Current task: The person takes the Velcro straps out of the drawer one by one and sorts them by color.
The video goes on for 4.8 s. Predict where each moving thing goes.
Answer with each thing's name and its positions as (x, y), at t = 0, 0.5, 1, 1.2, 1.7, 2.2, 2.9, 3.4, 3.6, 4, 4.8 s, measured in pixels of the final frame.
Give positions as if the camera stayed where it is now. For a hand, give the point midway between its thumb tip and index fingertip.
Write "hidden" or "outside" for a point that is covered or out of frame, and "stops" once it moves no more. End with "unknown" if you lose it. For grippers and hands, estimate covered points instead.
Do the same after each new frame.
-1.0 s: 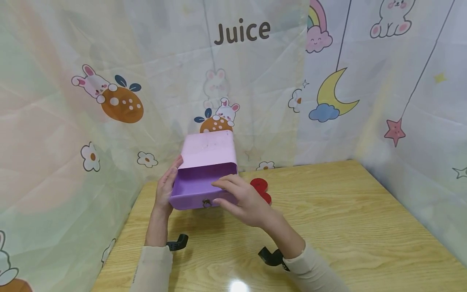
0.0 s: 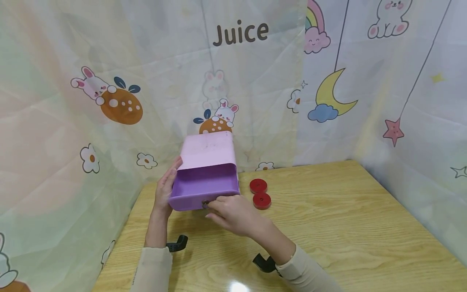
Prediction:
purple drawer with metal pull: (205, 193) (205, 193) (205, 193) (205, 193) (206, 190) (206, 185) (207, 182) (207, 176) stops
right hand: (209, 215) (207, 216) (210, 217) (210, 213) (206, 205) (207, 197) (207, 188) (206, 183) stops

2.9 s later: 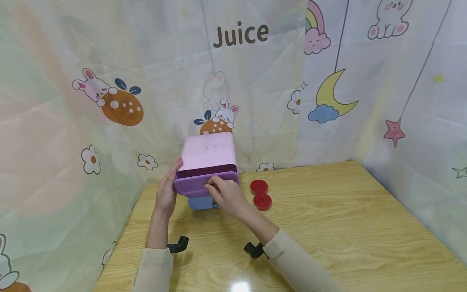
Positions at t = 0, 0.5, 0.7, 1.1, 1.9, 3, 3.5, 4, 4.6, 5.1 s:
purple drawer with metal pull: (199, 195) (199, 195) (199, 195) (199, 195) (199, 195) (199, 195) (199, 195) (199, 195) (199, 195) (209, 189)
right hand: (207, 189) (207, 184) (207, 183) (207, 180) (207, 182) (208, 188) (212, 196) stops

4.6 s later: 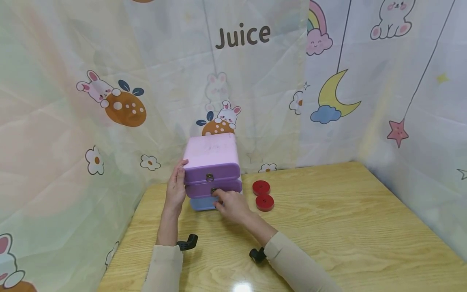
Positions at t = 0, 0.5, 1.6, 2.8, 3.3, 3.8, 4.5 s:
purple drawer with metal pull: (213, 189) (212, 189) (212, 194) (212, 196) (213, 198) (213, 201) (212, 203)
right hand: (214, 201) (214, 200) (213, 205) (213, 207) (213, 213) (213, 217) (213, 222)

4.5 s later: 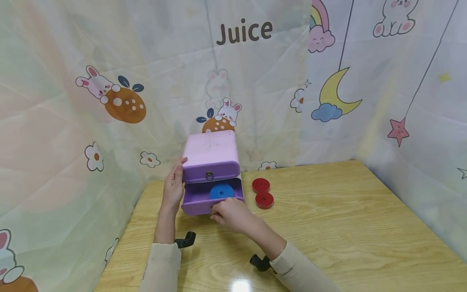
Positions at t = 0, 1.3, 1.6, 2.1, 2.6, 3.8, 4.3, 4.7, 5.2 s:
right hand: (212, 220) (212, 226) (210, 217) (209, 203) (214, 198) (218, 202) stops

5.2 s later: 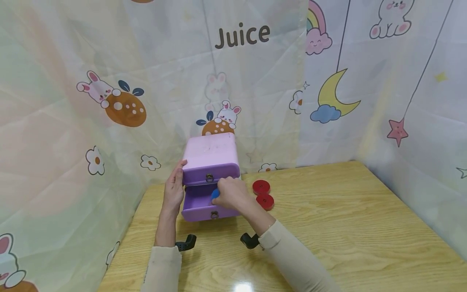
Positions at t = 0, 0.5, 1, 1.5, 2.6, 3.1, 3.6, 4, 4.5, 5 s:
blue Velcro strap roll: (216, 194) (217, 194) (217, 194) (218, 194) (223, 191) (230, 188) (236, 185) (244, 180) (249, 177) (254, 174)
right hand: (218, 201) (222, 200) (218, 200) (218, 199) (223, 195) (229, 192) (238, 189) (245, 184) (251, 181) (257, 178)

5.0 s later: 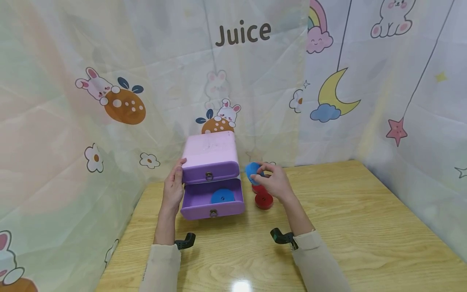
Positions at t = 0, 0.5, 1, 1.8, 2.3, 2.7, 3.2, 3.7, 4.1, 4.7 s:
blue Velcro strap roll: (254, 173) (263, 172) (269, 173) (275, 177) (277, 180) (277, 180) (277, 182) stops
right hand: (257, 176) (264, 175) (269, 175) (277, 180) (278, 183) (279, 184) (279, 185) (278, 186) (279, 185) (279, 172)

